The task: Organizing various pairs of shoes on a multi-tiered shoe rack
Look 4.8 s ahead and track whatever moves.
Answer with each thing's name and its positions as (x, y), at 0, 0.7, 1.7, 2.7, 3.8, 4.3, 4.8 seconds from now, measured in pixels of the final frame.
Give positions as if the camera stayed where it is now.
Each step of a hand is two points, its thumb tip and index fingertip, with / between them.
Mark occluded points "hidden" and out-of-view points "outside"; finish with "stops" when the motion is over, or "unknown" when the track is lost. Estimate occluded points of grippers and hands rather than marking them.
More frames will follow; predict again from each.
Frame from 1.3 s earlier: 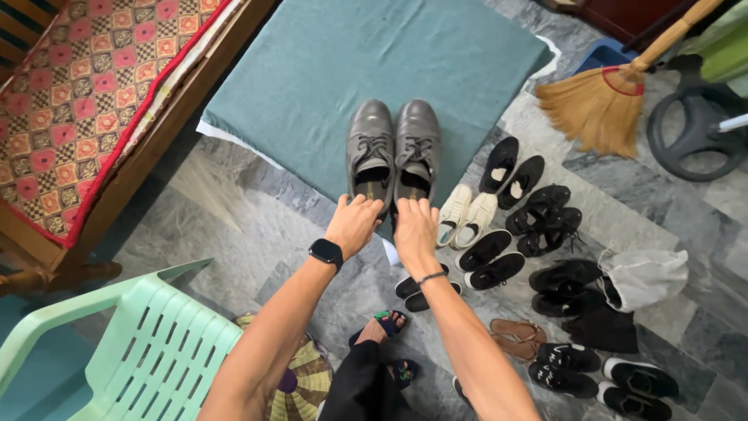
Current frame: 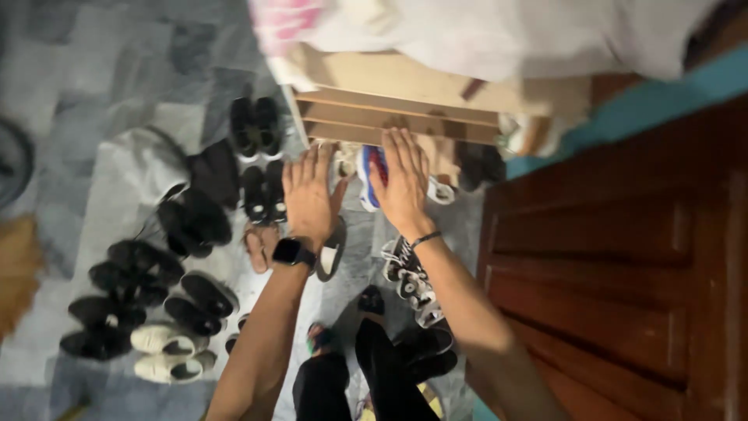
white gum-sole sneaker: (514, 132) (514, 132) (510, 111) (355, 227) outside outside outside
white gum-sole sneaker: (542, 134) (542, 134) (562, 109) (402, 208) outside outside outside
left hand: (345, 179)/(323, 144) (537, 136)/(542, 105) (533, 136)/(519, 125) (409, 272)/(394, 276) outside outside outside
right hand: (371, 164)/(386, 130) (563, 140)/(603, 125) (543, 139)/(556, 123) (406, 256)/(409, 234) outside outside outside

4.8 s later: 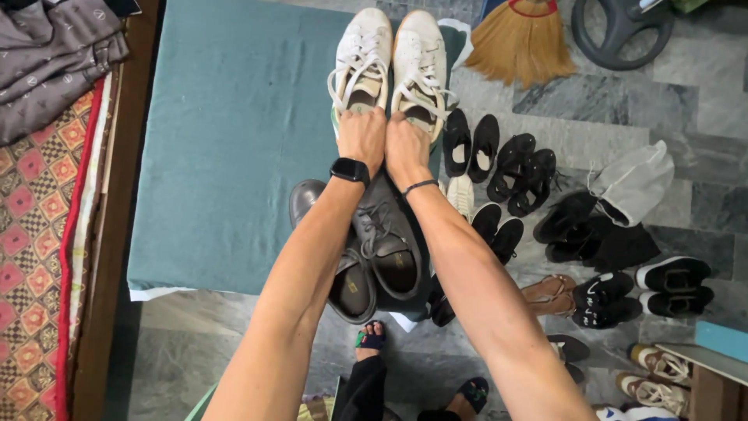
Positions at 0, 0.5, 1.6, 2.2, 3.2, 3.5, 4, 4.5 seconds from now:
white gum-sole sneaker: (418, 75) (432, 84) hidden hidden hidden hidden hidden hidden
left hand: (377, 123)/(375, 123) (408, 138)/(411, 107) outside outside outside outside outside outside
right hand: (394, 125)/(398, 125) (420, 146)/(425, 119) outside outside outside outside outside outside

